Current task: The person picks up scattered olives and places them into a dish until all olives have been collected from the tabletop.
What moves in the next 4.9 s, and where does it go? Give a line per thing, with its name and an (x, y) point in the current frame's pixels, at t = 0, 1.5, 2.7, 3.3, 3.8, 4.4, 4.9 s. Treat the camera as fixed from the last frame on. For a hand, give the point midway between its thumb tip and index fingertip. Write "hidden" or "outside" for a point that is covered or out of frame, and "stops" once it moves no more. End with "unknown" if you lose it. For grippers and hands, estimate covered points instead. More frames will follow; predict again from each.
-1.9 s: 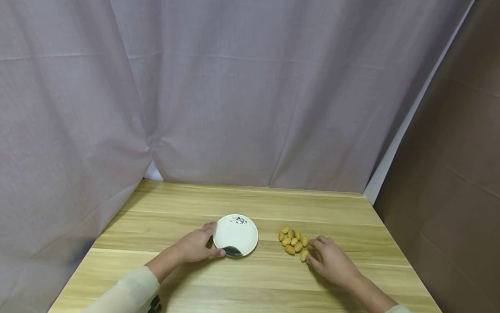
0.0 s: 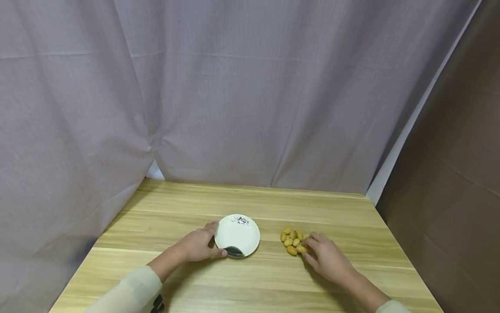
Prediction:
yellow olive: (301, 249) (285, 239) (273, 235) (265, 232) (259, 231) (254, 232) (249, 232)
right hand: (310, 250) (293, 240) (282, 235) (273, 232) (267, 232) (263, 233) (259, 233)

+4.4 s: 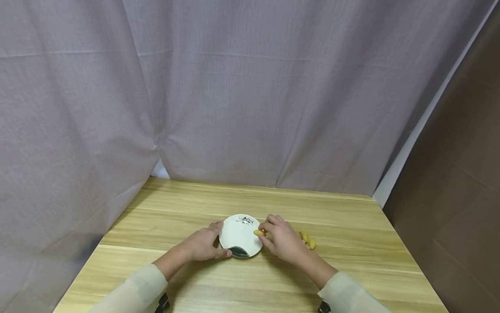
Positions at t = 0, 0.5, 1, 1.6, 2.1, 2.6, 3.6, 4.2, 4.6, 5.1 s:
yellow olive: (259, 233) (254, 233) (250, 234) (246, 237) (244, 239) (244, 240) stops
right hand: (267, 233) (263, 234) (259, 234) (255, 236) (254, 238) (253, 239) (254, 240) (264, 234) (276, 230) (289, 233)

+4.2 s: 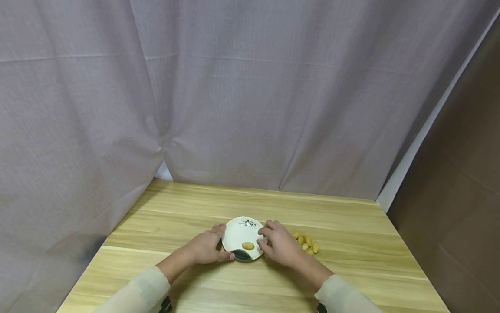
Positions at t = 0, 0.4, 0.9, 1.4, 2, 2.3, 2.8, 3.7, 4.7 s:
right hand: (267, 237) (279, 233) (292, 236) (298, 242) (304, 249) (306, 252) (306, 255) (306, 258) (304, 253)

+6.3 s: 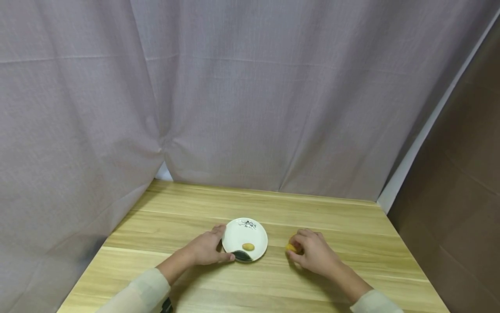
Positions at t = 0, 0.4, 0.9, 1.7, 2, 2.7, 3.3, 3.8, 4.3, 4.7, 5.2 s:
orange-yellow olive: (291, 248) (288, 247) (286, 246) (282, 243) (279, 242) (272, 241) (266, 240) (263, 240) (262, 240) (260, 239) (256, 239)
right hand: (297, 249) (295, 249) (294, 248) (288, 244) (286, 243) (279, 242) (274, 241) (271, 241) (269, 240) (267, 240) (263, 239)

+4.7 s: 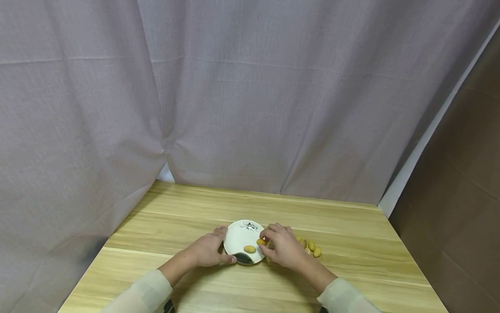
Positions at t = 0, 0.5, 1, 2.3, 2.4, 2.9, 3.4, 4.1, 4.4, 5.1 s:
right hand: (269, 242) (264, 241) (263, 241) (264, 243) (264, 243) (266, 242) (271, 239) (286, 236) (292, 236) (302, 241)

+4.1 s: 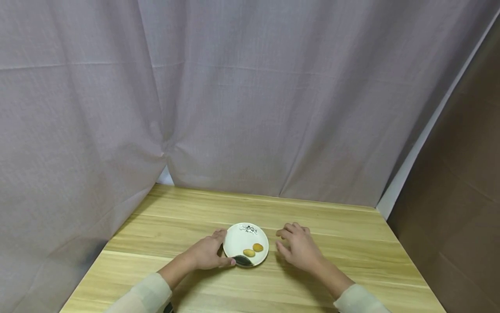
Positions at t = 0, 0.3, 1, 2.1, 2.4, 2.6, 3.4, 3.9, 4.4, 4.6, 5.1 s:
yellow olive: (299, 253) (299, 253) (299, 253) (299, 253) (295, 254) (296, 254) (295, 251) (292, 248) (290, 247) (288, 246) (282, 243)
right hand: (285, 238) (291, 238) (301, 243) (303, 253) (303, 254) (304, 255) (304, 253) (300, 250) (297, 248) (295, 247) (289, 244)

